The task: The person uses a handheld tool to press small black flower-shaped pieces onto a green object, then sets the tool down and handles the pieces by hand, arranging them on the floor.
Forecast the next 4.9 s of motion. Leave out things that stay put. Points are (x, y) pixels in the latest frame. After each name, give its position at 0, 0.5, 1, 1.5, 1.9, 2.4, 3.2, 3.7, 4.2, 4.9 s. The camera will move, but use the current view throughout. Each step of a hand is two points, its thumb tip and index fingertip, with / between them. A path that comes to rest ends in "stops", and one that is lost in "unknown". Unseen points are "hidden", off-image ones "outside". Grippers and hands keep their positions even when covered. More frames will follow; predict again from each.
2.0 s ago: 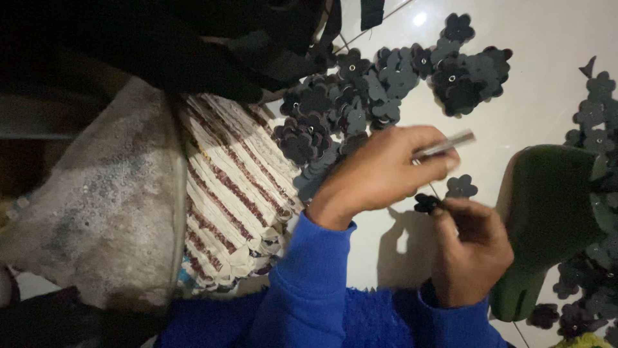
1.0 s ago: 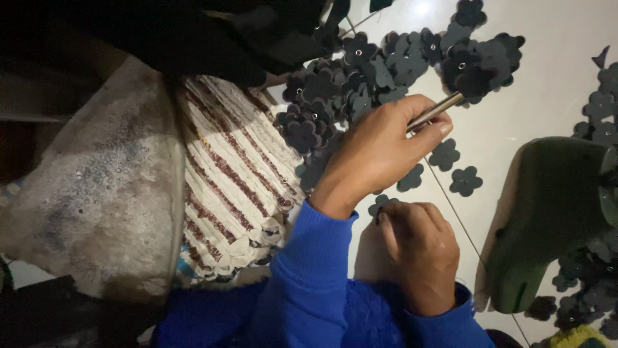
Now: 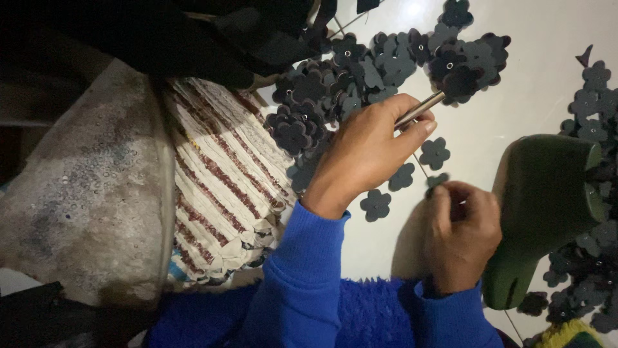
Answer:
metal punch rod: (419, 110) (421, 108) (417, 104) (426, 106) (425, 74) (392, 58) (413, 97) (420, 104) (422, 105) (430, 109)
black flower piece: (438, 184) (406, 209) stops
black flower piece: (435, 153) (435, 153) (442, 181) (426, 218) (440, 216) stops
black flower piece: (401, 176) (401, 176) (401, 176) (401, 176) (401, 176) (433, 160) (435, 166) stops
left hand: (428, 123)/(422, 125) (431, 119)/(424, 119) (429, 115)/(423, 116) (433, 122)/(437, 113) (433, 102)/(440, 82) (409, 76)/(411, 53) (420, 114)/(423, 102) (425, 123)/(429, 111) (427, 125)/(433, 111) (431, 129)/(441, 114)
right hand: (441, 189)/(447, 188) (434, 172)/(443, 168) (450, 184)/(454, 186) (428, 222)/(436, 224) (410, 204)/(421, 193) (391, 189)/(401, 151) (450, 191)/(467, 171) (433, 189)/(449, 168) stops

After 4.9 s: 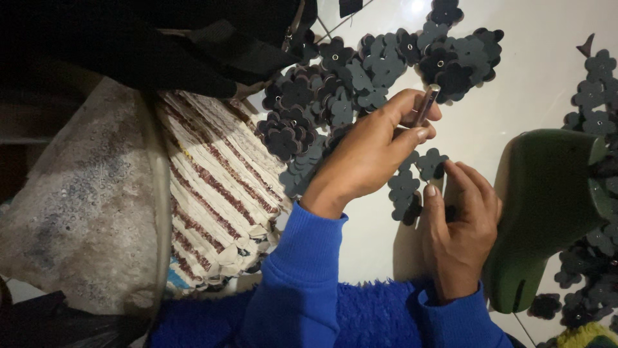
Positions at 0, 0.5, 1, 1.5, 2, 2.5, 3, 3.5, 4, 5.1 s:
metal punch rod: (425, 108) (435, 135) (434, 147) (424, 151) (435, 150) (419, 99) (439, 131) (441, 134) (452, 139) (470, 166)
green shoe last: (544, 206) (544, 206) (511, 208) (525, 215) (542, 220) (546, 238) (546, 226) (545, 223) (540, 221) (584, 251)
left hand: (427, 129)/(436, 112) (435, 151)/(452, 136) (430, 160)/(454, 145) (435, 168)/(454, 153) (431, 168)/(453, 149) (436, 114)/(434, 105) (440, 148)/(445, 144) (441, 151)/(450, 145) (449, 154)/(460, 145) (456, 180)/(482, 167)
right hand: (431, 190)/(448, 167) (478, 234)/(591, 231) (471, 256)/(549, 228) (464, 279)/(525, 223) (460, 281)/(530, 222) (488, 268)/(490, 234) (470, 261)/(482, 228) (465, 261)/(481, 229) (461, 262)/(482, 235) (485, 304)/(567, 258)

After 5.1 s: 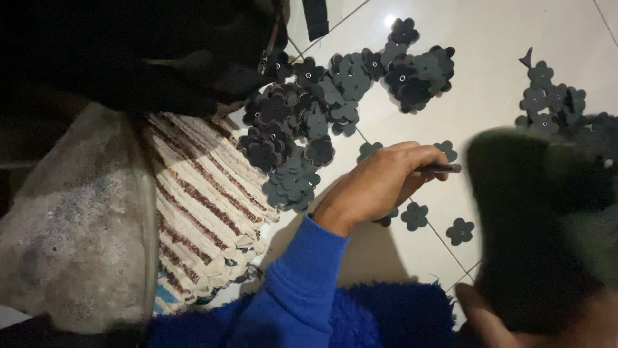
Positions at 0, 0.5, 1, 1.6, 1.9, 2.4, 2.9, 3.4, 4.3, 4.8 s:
metal punch rod: (437, 168) (429, 168) (390, 133) (398, 152) (400, 155) (403, 160) (403, 161) (395, 141) (400, 152) (402, 157)
green shoe last: (536, 237) (496, 206) (477, 198) (471, 194) stops
black flower piece: (379, 191) (379, 191) (379, 191) (379, 191) (379, 191) (379, 191) (381, 182) (383, 173) hidden hidden
left hand: (427, 182)/(448, 169) (433, 174)/(452, 158) (401, 155)/(400, 148) (400, 175)/(401, 171) (401, 176)/(403, 174) (401, 181)/(406, 176) (400, 174)/(415, 164) (397, 158)/(405, 154) (402, 166)/(413, 159) (404, 169)/(414, 160)
right hand: (462, 296)/(529, 247) (446, 260)/(518, 223) (433, 234)/(502, 213) (434, 234)/(501, 209) stops

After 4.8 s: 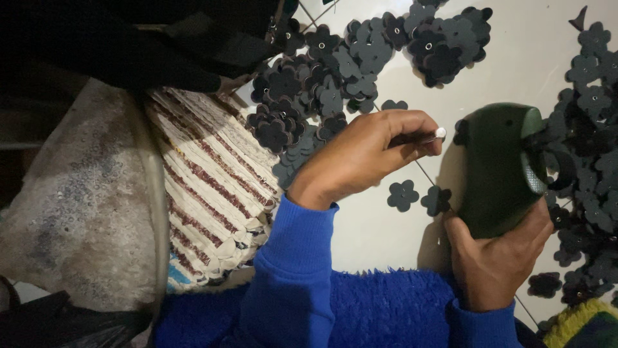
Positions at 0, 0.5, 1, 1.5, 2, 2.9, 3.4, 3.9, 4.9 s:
metal punch rod: (424, 137) (431, 143) (409, 145) (435, 149) (413, 103) (382, 87) (421, 112) (429, 171) (434, 164)
green shoe last: (502, 175) (493, 183) (501, 206) (576, 215) (526, 185) (481, 197) (495, 190) (504, 183) (512, 182)
left hand: (426, 150)/(437, 141) (431, 153)/(449, 140) (426, 158)/(453, 138) (436, 159)/(451, 153) (414, 121)/(426, 111) (386, 108)/(381, 98) (423, 139)/(421, 133) (424, 198)/(428, 186) (424, 187)/(421, 179)
right hand: (454, 219)/(534, 193) (448, 230)/(527, 201) (463, 265)/(525, 222) (460, 274)/(512, 228) (452, 231)/(488, 214) (447, 249)/(519, 214) (457, 236)/(524, 204) (463, 225)/(530, 201) (460, 222)/(529, 201)

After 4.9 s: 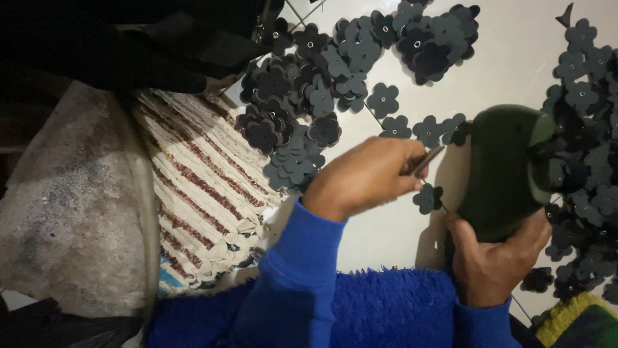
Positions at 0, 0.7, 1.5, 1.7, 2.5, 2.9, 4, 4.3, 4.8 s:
metal punch rod: (426, 161) (385, 81) (414, 88) (425, 103) (440, 117) (440, 118) (431, 137) (456, 154) (437, 125)
green shoe last: (503, 178) (505, 176) (503, 175) (494, 178) (581, 246) (570, 196) (524, 180) stops
black flower piece: (428, 199) (428, 199) (428, 199) (428, 199) (428, 199) (428, 199) (428, 199) (430, 195) (431, 171)
left hand: (417, 184)/(413, 176) (406, 93)/(405, 88) (421, 106)/(421, 97) (431, 115)/(435, 89) (435, 128)/(445, 109) (434, 129)/(449, 114) (440, 158)/(430, 153) (464, 177)/(460, 173) (450, 146)/(447, 141)
right hand: (453, 219)/(520, 196) (454, 219)/(526, 195) (455, 221)/(526, 194) (454, 222)/(519, 201) (487, 247)/(558, 219) (463, 248)/(529, 212) (467, 214)/(546, 200) (465, 213)/(546, 198) (466, 214)/(540, 199)

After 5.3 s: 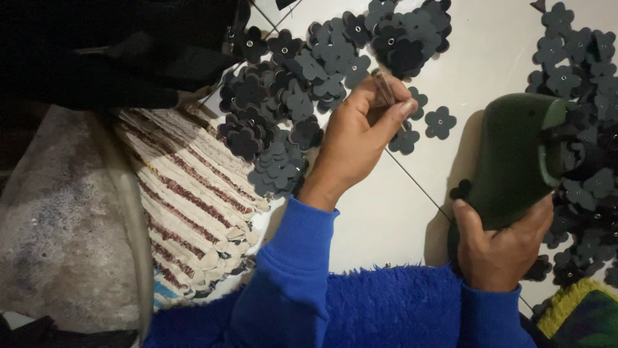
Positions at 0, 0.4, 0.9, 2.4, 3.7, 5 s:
metal punch rod: (384, 91) (394, 97) (400, 101) (426, 119) (429, 134) (372, 74)
green shoe last: (516, 165) (516, 165) (516, 165) (518, 165) (500, 172) (470, 160)
left hand: (409, 105)/(407, 100) (415, 111)/(413, 104) (417, 115)/(418, 111) (433, 130)/(440, 109) (436, 136)/(449, 120) (367, 91)/(372, 81)
right hand: (460, 208)/(538, 184) (460, 206)/(541, 182) (460, 206)/(537, 183) (461, 205)/(541, 184) (444, 248)/(514, 187) (436, 214)/(496, 163)

